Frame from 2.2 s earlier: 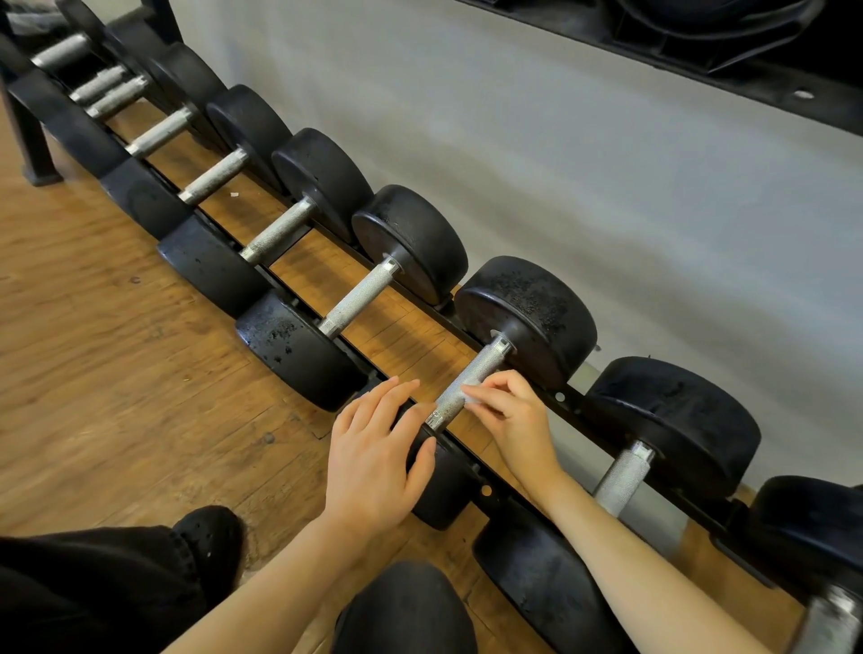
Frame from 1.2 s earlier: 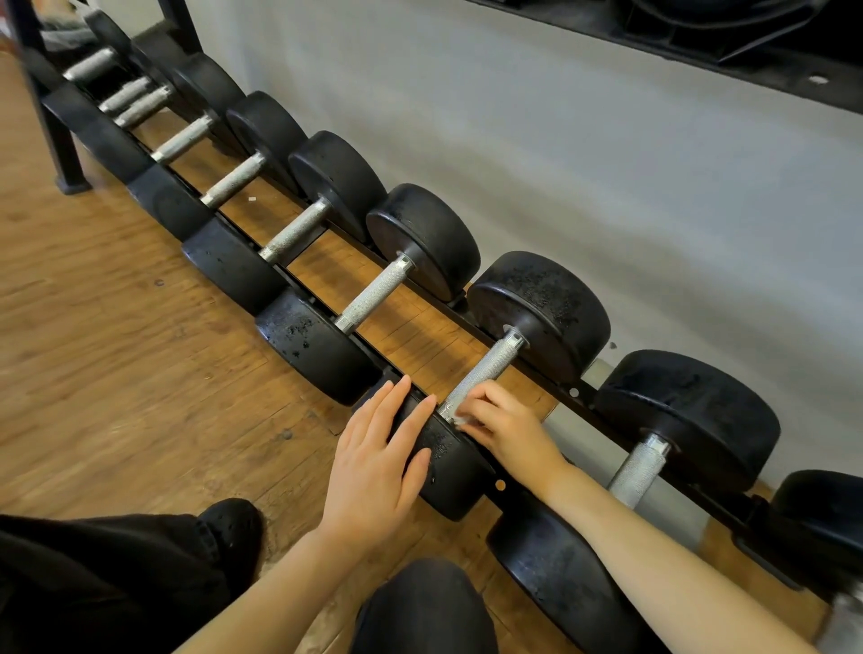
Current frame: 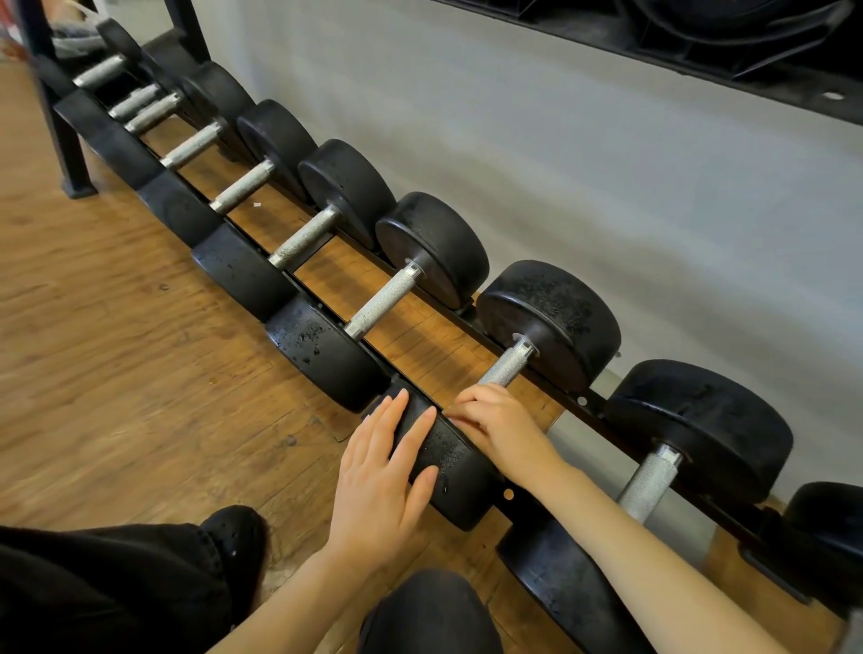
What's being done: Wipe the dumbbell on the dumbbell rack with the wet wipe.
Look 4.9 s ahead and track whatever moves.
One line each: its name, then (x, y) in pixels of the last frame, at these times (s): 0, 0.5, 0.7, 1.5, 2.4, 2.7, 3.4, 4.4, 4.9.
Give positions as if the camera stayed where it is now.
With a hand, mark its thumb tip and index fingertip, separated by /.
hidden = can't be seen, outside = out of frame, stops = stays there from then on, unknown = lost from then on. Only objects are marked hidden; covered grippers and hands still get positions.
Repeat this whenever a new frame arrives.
small white wet wipe: hidden (452, 399) (452, 408) (458, 419) (456, 417) (455, 416) (450, 391) (387, 291) (383, 285)
left hand: (431, 460)/(427, 410) (432, 462)/(427, 410) (430, 463)/(427, 410) (431, 457)/(428, 409) (431, 460)/(427, 409) (429, 462)/(426, 409) (433, 455)/(418, 401) (326, 316)/(334, 307) (326, 316)/(334, 308)
right hand: (453, 419)/(442, 404) (457, 407)/(446, 393) (452, 409)/(438, 382) (468, 426)/(445, 406) (465, 419)/(444, 405) (469, 425)/(450, 404) (452, 400)/(440, 378) (379, 293)/(384, 277) (385, 287)/(386, 285)

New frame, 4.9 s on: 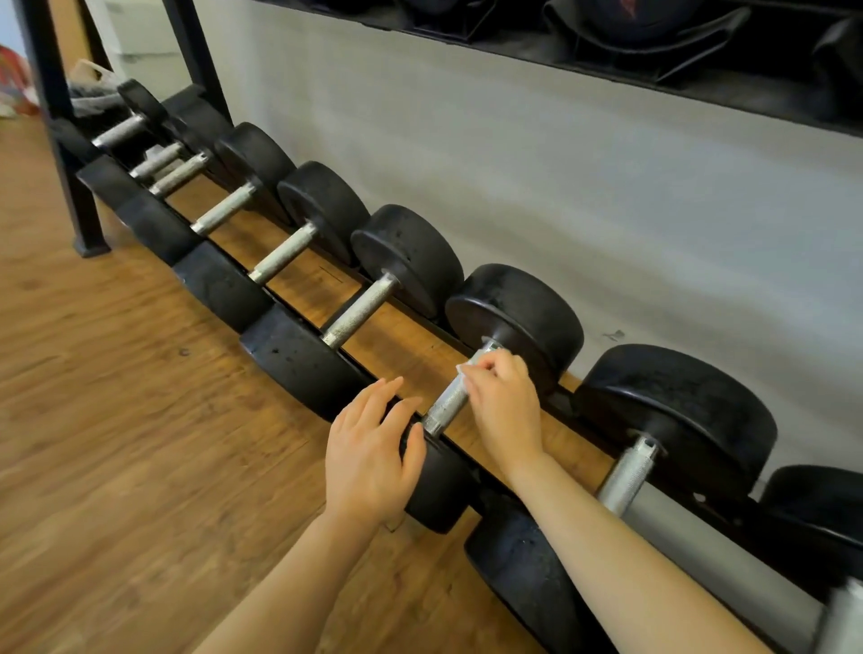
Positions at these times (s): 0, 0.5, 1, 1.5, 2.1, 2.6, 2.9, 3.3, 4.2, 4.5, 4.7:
small white wet wipe: (464, 371) (479, 361) (480, 361) (486, 360) (473, 360) (474, 352) (471, 356) (471, 351) (458, 369) (439, 393) (445, 387)
right hand: (467, 373)/(467, 369) (481, 365)/(483, 349) (470, 369)/(474, 358) (493, 387)/(491, 355) (472, 395)/(473, 363) (476, 386)/(475, 355) (476, 387)/(476, 357) (476, 374)/(475, 347) (464, 372)/(453, 357) (443, 394)/(433, 383) (449, 393)/(437, 376)

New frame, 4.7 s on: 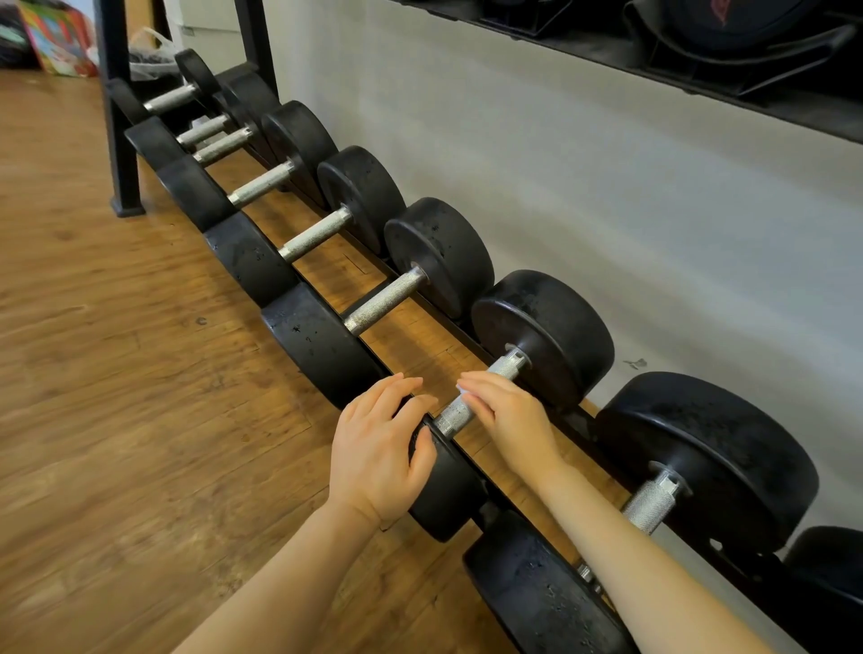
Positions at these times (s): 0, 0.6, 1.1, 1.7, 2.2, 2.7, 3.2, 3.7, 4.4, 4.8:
small white wet wipe: (462, 390) (476, 386) (491, 373) (486, 378) (476, 396) (498, 392) (466, 418) (451, 427) (444, 419) (444, 412)
left hand: (422, 427)/(431, 406) (422, 426)/(431, 406) (423, 426)/(432, 405) (423, 425)/(433, 404) (423, 424)/(431, 406) (423, 424)/(431, 404) (423, 424)/(431, 404) (421, 424)/(432, 404) (422, 423)/(397, 372) (422, 424)/(399, 380)
right hand: (466, 396)/(456, 377) (478, 397)/(471, 377) (486, 395)/(483, 372) (486, 397)/(483, 374) (477, 410)/(472, 386) (493, 398)/(497, 376) (462, 424)/(463, 403) (453, 437)/(447, 411) (446, 426)/(436, 401) (446, 426)/(443, 421)

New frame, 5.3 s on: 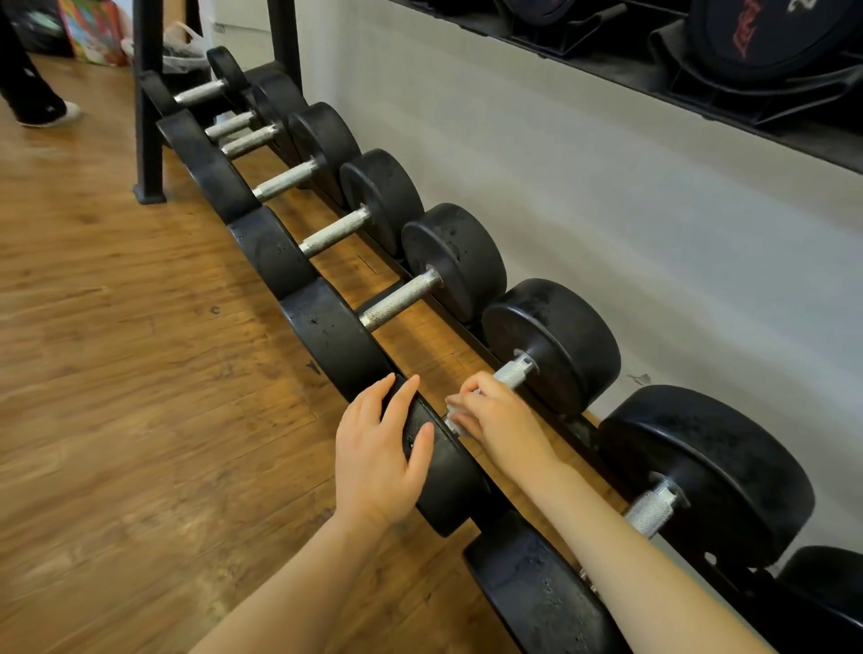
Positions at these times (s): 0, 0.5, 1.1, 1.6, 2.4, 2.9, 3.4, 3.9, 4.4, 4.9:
small white wet wipe: (454, 409) (456, 412) (457, 415) (489, 391) (496, 352) (529, 79) (457, 12) (394, 134) (357, 230) (401, 285)
left hand: (426, 420)/(414, 378) (425, 421)/(412, 379) (425, 421)/(412, 380) (423, 420)/(410, 379) (413, 357)/(409, 316) outside outside (271, 46)/(297, 42) (270, 153)/(292, 148) (301, 213)/(315, 220)
right hand: (452, 412)/(448, 399) (450, 431)/(432, 415) (463, 422)/(449, 399) (487, 418)/(483, 385) (495, 368)/(489, 348) (515, 70)/(518, 78) outside/(456, 18) (389, 122)/(406, 138) (348, 224)/(363, 232) (392, 280)/(407, 279)

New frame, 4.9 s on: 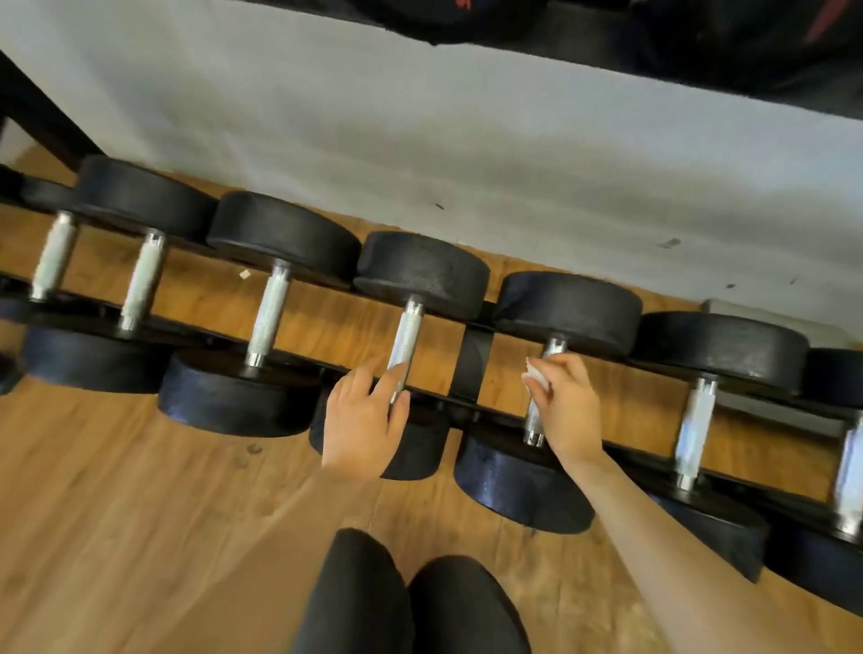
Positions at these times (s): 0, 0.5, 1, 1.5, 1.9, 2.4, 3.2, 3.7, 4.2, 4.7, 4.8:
small white wet wipe: (537, 376) (535, 372) (556, 372) (567, 361) (561, 357) (553, 364) (562, 362) (563, 370) (562, 355) (553, 349) (554, 354)
left hand: (399, 392)/(394, 370) (402, 399)/(397, 366) (400, 431)/(392, 396) stops
right hand: (527, 379)/(531, 362) (530, 369)/(532, 352) (552, 374)/(555, 355) (565, 370)/(568, 347) (567, 368)/(564, 347) (558, 379)/(555, 362) (562, 381)/(563, 360) (563, 376)/(563, 359) (563, 365)/(564, 351) (556, 366)/(554, 351) (554, 372)/(552, 359)

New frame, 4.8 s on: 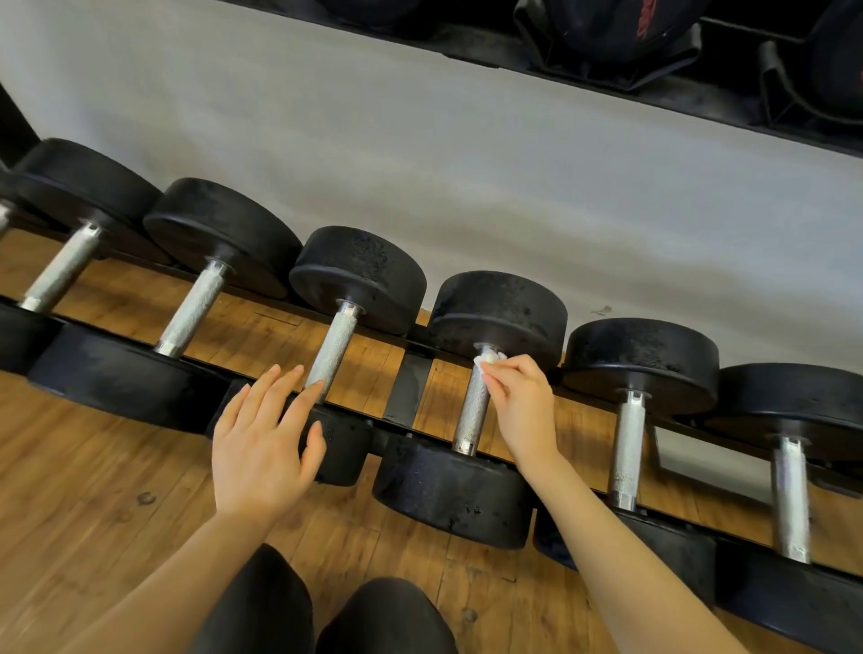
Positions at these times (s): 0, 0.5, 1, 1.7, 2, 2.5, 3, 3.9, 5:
small white wet wipe: (487, 360) (479, 372) (479, 364) (472, 360) (464, 367) (468, 366) (464, 380) (467, 392) (482, 385)
right hand: (487, 379)/(486, 367) (485, 391)/(482, 375) (483, 388)/(480, 371) (474, 378)/(473, 361) (465, 376)/(463, 359) (465, 377)/(464, 358) (463, 383)/(459, 372) (459, 397)/(457, 379) (487, 389)/(482, 376)

